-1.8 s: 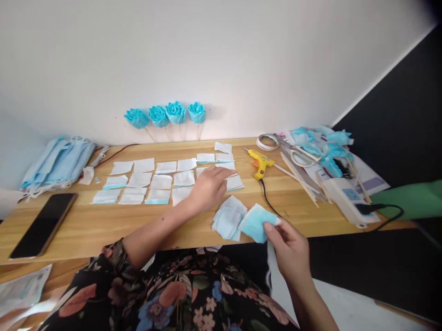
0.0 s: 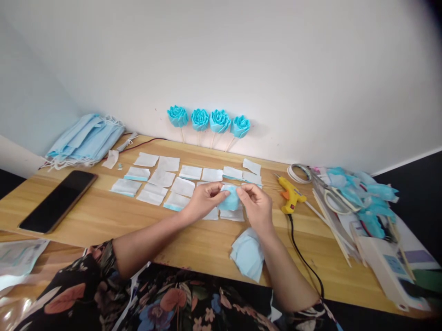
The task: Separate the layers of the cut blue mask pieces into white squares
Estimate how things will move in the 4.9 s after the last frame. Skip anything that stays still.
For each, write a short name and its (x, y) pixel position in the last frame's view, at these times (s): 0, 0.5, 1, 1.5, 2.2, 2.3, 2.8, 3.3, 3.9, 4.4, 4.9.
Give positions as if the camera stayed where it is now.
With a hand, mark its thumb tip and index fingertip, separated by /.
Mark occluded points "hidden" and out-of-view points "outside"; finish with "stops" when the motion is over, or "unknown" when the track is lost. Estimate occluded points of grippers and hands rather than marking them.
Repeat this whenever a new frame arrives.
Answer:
blue and white mask square: (230, 198) (232, 202) (233, 200) (230, 196) (227, 194) (226, 193) (227, 196) (226, 197) (233, 193) (230, 185) (228, 183)
left hand: (233, 192)/(224, 198) (233, 193)/(219, 206) (231, 190)/(221, 205) (229, 186)/(218, 201) (227, 183)/(220, 194) (228, 185)/(221, 194) (225, 184)/(220, 195) (229, 187)/(219, 197) (229, 190)/(226, 192) (226, 184)/(222, 186) (221, 179)/(218, 182)
right hand: (238, 189)/(237, 194) (241, 190)/(242, 198) (243, 189)/(243, 196) (242, 189)/(240, 199) (233, 193)/(236, 198) (233, 193)/(235, 197) (231, 195)/(235, 202) (235, 191)/(235, 181) (242, 187)/(242, 177) (252, 183)/(242, 187) (250, 184)/(238, 192)

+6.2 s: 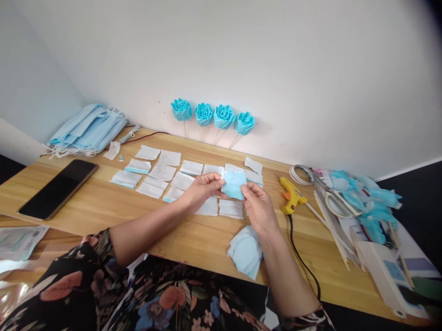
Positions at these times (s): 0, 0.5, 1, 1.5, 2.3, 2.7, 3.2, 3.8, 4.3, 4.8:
blue and white mask square: (233, 183) (232, 185) (232, 186) (228, 195) (228, 197) (227, 198) (228, 197) (230, 197) (237, 191) (238, 191)
left hand: (228, 180)/(224, 185) (228, 179)/(225, 186) (229, 181)/(226, 183) (232, 185)/(225, 191) (230, 189)/(229, 190) (227, 188)/(227, 193) (227, 186)/(226, 190) (223, 181)/(220, 185) (214, 164)/(213, 171) unknown
right hand: (242, 186)/(240, 188) (239, 187)/(236, 187) (237, 188)/(235, 192) (234, 189)/(231, 192) (234, 191)/(230, 193) (233, 192)/(229, 194) (234, 191)/(231, 192) (235, 189)/(234, 192) (245, 184)/(243, 187) (245, 184)/(245, 185)

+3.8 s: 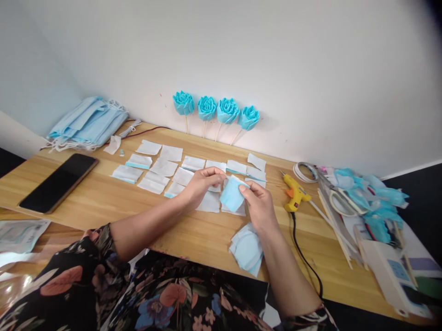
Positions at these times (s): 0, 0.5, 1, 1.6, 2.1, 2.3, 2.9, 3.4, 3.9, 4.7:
blue and white mask square: (233, 194) (240, 187) (242, 186) (243, 184) (243, 184) (243, 185) (245, 183) (214, 245) stops
white fabric scrap: (113, 144) (113, 144) (113, 144) (113, 144) (113, 144) (109, 141) (122, 134) (189, 170) (219, 208) (227, 207)
left hand: (226, 177)/(223, 182) (217, 160)/(216, 167) unknown
right hand: (239, 185)/(237, 189) (248, 181)/(247, 183) (249, 181)/(248, 182) (249, 180)/(250, 181) (250, 180)/(251, 182) (250, 180)/(250, 182) (255, 179)/(253, 184) (227, 213)/(221, 201) (223, 210)/(221, 210) (229, 203)/(230, 217)

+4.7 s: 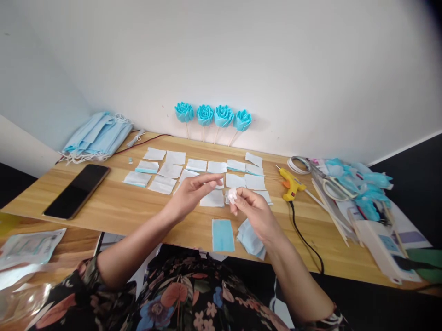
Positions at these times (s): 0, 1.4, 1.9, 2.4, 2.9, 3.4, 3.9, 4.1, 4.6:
left hand: (218, 183)/(225, 180) (232, 197)/(232, 205) (231, 195)/(228, 202) (231, 196)/(228, 200) (129, 151)/(133, 151) (128, 161)/(131, 159) (128, 161)/(126, 167) (129, 162)/(128, 167) (163, 158)/(158, 166)
right hand: (233, 193)/(235, 205) (235, 194)/(234, 199) (235, 195)/(229, 194) (235, 198)/(225, 195) (272, 227)/(267, 221) (275, 230)/(272, 224) stops

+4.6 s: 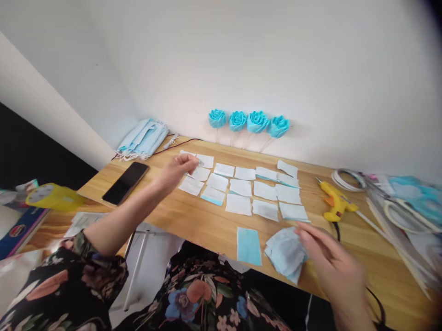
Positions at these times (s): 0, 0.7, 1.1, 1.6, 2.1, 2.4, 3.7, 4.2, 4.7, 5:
white fabric scrap: hidden (260, 203) (265, 203) (258, 199) (264, 204) (264, 205) hidden hidden (162, 160) (162, 160)
left hand: (196, 161)/(191, 168) (258, 200)/(253, 205) (259, 211)/(268, 205) (257, 200)/(259, 196) (254, 194)/(257, 201) (264, 205)/(260, 212) (155, 153)/(157, 154) (158, 156)/(158, 153) (163, 150)/(158, 154) (174, 151)/(176, 140)

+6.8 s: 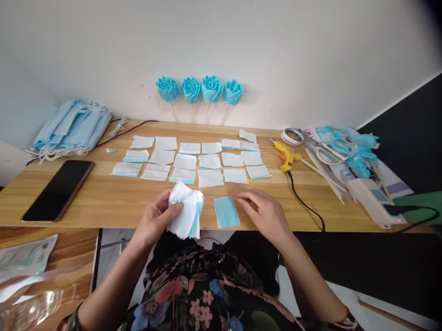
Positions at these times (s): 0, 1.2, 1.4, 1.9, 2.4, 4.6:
blue and white mask square: (227, 212) (228, 128) (228, 137) (229, 138) (229, 139) (321, 148)
left hand: (182, 202)/(183, 196) (186, 201)/(190, 200) (185, 202)/(189, 201) (187, 203)/(191, 199) (188, 202)/(192, 201) (182, 203)/(183, 197)
right hand: (241, 199)/(237, 199) (229, 129)/(224, 128) (240, 120)/(234, 119) (239, 131)/(237, 134) (238, 124)/(236, 128) (365, 150)/(371, 149)

